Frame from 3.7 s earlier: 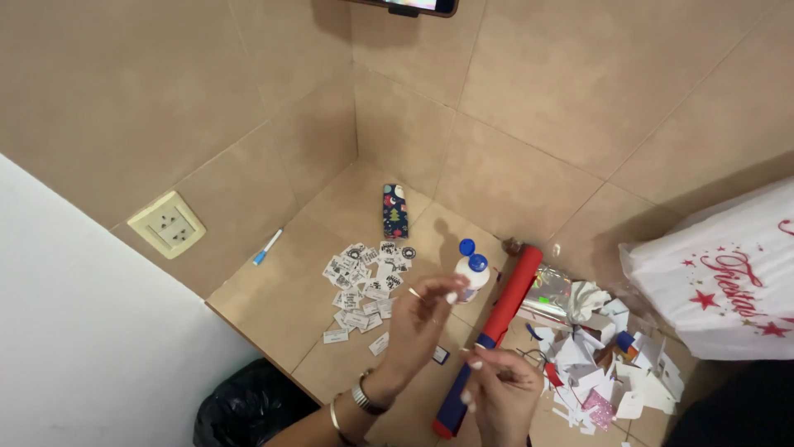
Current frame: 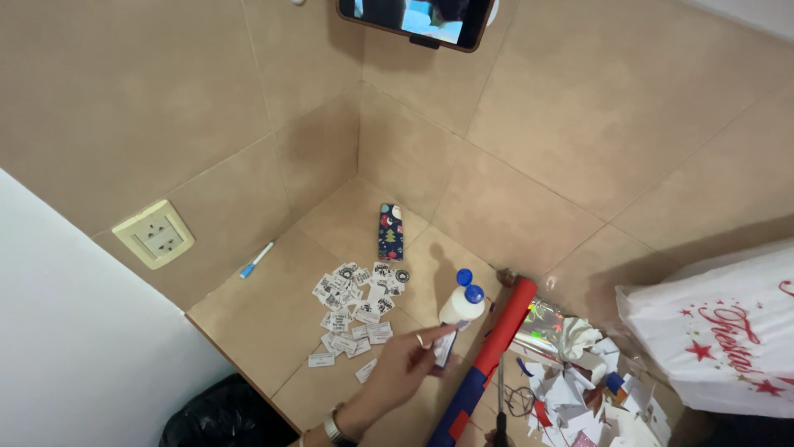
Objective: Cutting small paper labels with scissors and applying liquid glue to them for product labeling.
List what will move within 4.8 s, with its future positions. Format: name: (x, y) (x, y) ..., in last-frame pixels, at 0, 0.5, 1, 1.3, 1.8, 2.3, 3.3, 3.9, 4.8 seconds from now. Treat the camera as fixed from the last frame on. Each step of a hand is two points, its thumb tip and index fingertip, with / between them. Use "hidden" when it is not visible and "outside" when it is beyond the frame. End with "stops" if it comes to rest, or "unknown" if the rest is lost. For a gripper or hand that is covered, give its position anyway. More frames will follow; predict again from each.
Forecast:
black-handled scissors: hidden (504, 418) (499, 400) (512, 408) (554, 415) (577, 419) (586, 420) (587, 422) (584, 428)
white label on blue backing: (444, 346) (454, 297) (509, 312) (529, 321) (597, 357) (632, 359) (646, 358) (646, 361) (655, 365)
left hand: (437, 348)/(458, 327) (441, 306)/(464, 283) (493, 322)/(508, 280) (509, 334)/(519, 308) (564, 376)/(585, 346) (586, 378)/(611, 353) (601, 378)/(624, 358) (600, 383)/(626, 360) (605, 391)/(632, 365)

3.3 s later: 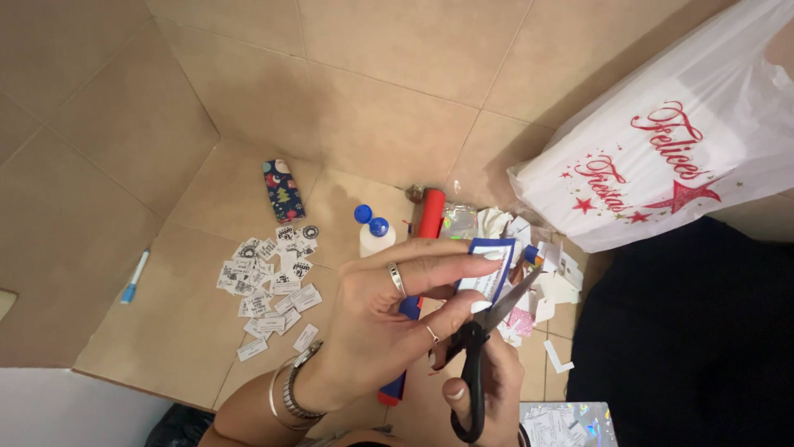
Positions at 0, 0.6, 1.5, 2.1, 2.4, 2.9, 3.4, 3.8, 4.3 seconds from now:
black-handled scissors: (480, 328) (481, 330) (484, 332) (484, 323) (484, 267) (490, 273) (490, 306) (477, 285) (493, 319)
white label on blue backing: (488, 272) (488, 275) (494, 278) (495, 269) (479, 257) (408, 253) (373, 252) (385, 219) (474, 226)
left hand: (473, 292)/(485, 267) (474, 297)/(487, 267) (479, 304)/(493, 271) (486, 293)/(499, 257) (465, 271)/(484, 247) (412, 269)/(424, 248) (381, 262)/(391, 255) (411, 265)/(399, 205) (485, 290)/(481, 209)
right hand: (456, 387)/(442, 333) (451, 383)/(440, 363) (447, 384)/(448, 344) (447, 356)/(452, 361) (515, 275)/(470, 279) (529, 285)/(491, 277) (528, 349)/(449, 303) (511, 296)/(445, 275) (524, 342)/(455, 288)

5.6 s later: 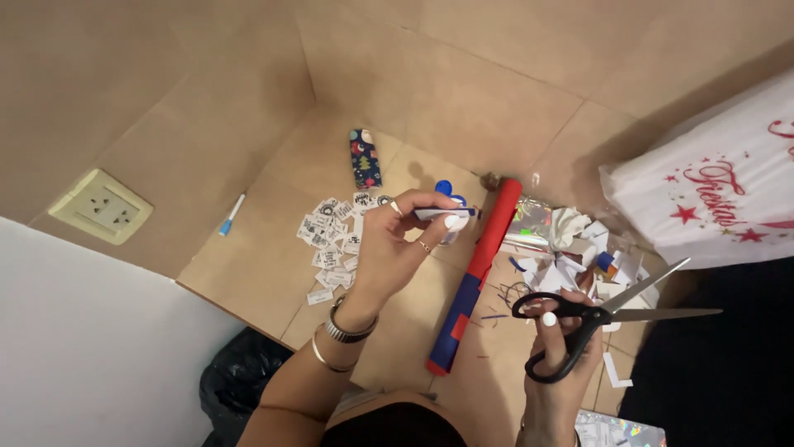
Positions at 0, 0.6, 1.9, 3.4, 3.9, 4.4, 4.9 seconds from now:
black-handled scissors: (598, 315) (499, 320) (570, 298) (589, 302) (590, 302) (598, 265) (593, 275)
white label on blue backing: (444, 212) (463, 226) (563, 246) (579, 257) (581, 257) (568, 223) (542, 218)
left hand: (449, 217)/(453, 206) (478, 233)/(469, 214) (579, 248)/(575, 235) (595, 264)/(592, 250) (593, 262)/(597, 245) (577, 228)/(583, 206) (535, 228)/(534, 207)
right hand: (546, 313)/(566, 295) (465, 339)/(467, 309) (546, 332)/(527, 299) (569, 331)/(545, 329) (569, 327)/(542, 316) (587, 274)/(560, 265) (616, 298)/(554, 252)

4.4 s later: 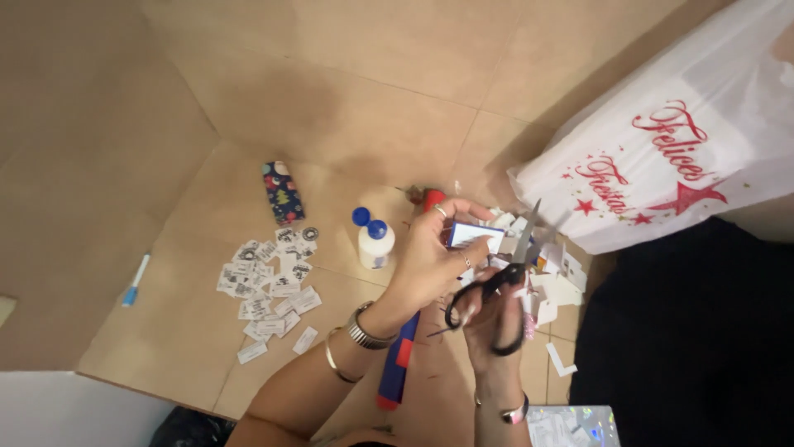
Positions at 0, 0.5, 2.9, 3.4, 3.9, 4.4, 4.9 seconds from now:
black-handled scissors: (515, 271) (507, 288) (483, 329) (470, 351) (476, 361) (486, 358) (488, 355)
white label on blue backing: (475, 238) (449, 239) (445, 232) (450, 284) (468, 307) (484, 309) (488, 304)
left hand: (485, 242)/(486, 220) (444, 251)/(441, 229) (450, 244)/(450, 221) (453, 307)/(439, 283) (469, 326)/(469, 304) (477, 322)/(482, 305) (481, 316)/(486, 298)
right hand: (507, 281)/(482, 277) (530, 307)/(468, 269) (470, 357)/(448, 315) (448, 406)/(433, 338) (449, 418)/(440, 368) (458, 412)/(448, 378) (455, 396)/(453, 390)

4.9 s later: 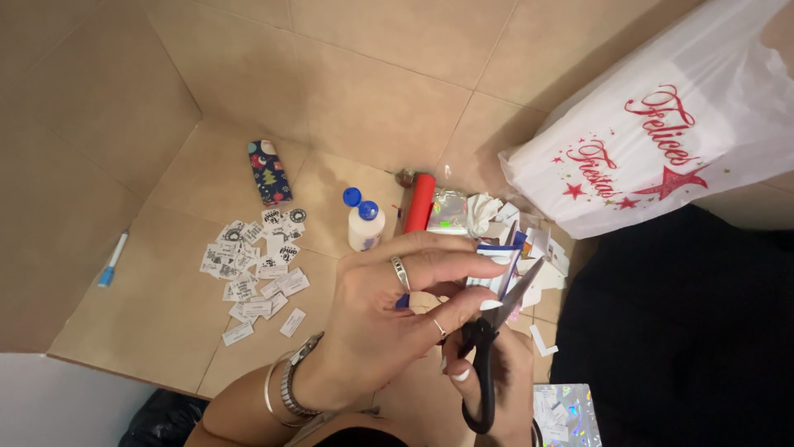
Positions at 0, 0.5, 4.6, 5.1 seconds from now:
white label on blue backing: (494, 273) (491, 265) hidden (424, 293)

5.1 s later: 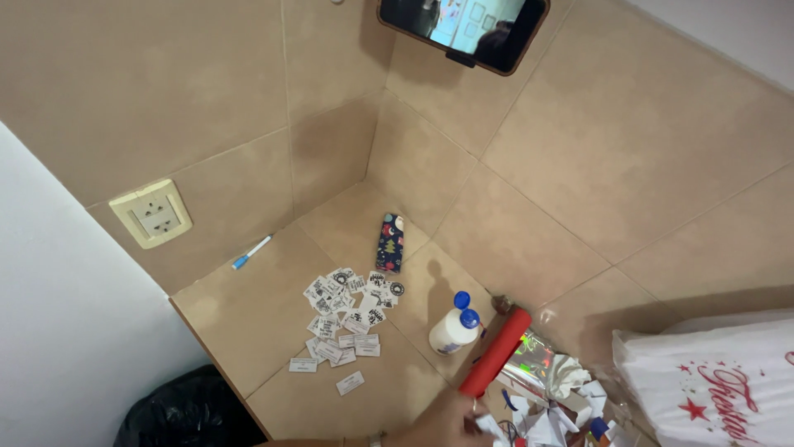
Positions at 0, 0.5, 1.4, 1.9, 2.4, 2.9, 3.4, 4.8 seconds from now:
black-handled scissors: hidden outside (570, 431) (577, 431) (583, 436) (582, 438) (580, 440) hidden
white label on blue backing: (491, 428) (517, 366) (571, 377) (580, 385) (587, 389) (593, 392) (593, 392) (391, 346)
left hand: (496, 436)/(477, 433) (528, 382)/(529, 367) (581, 385)/(573, 367) (587, 393)/(581, 374) (594, 398)/(591, 379) (601, 400)/(595, 381) (603, 401)/(598, 384) (381, 346)/(391, 341)

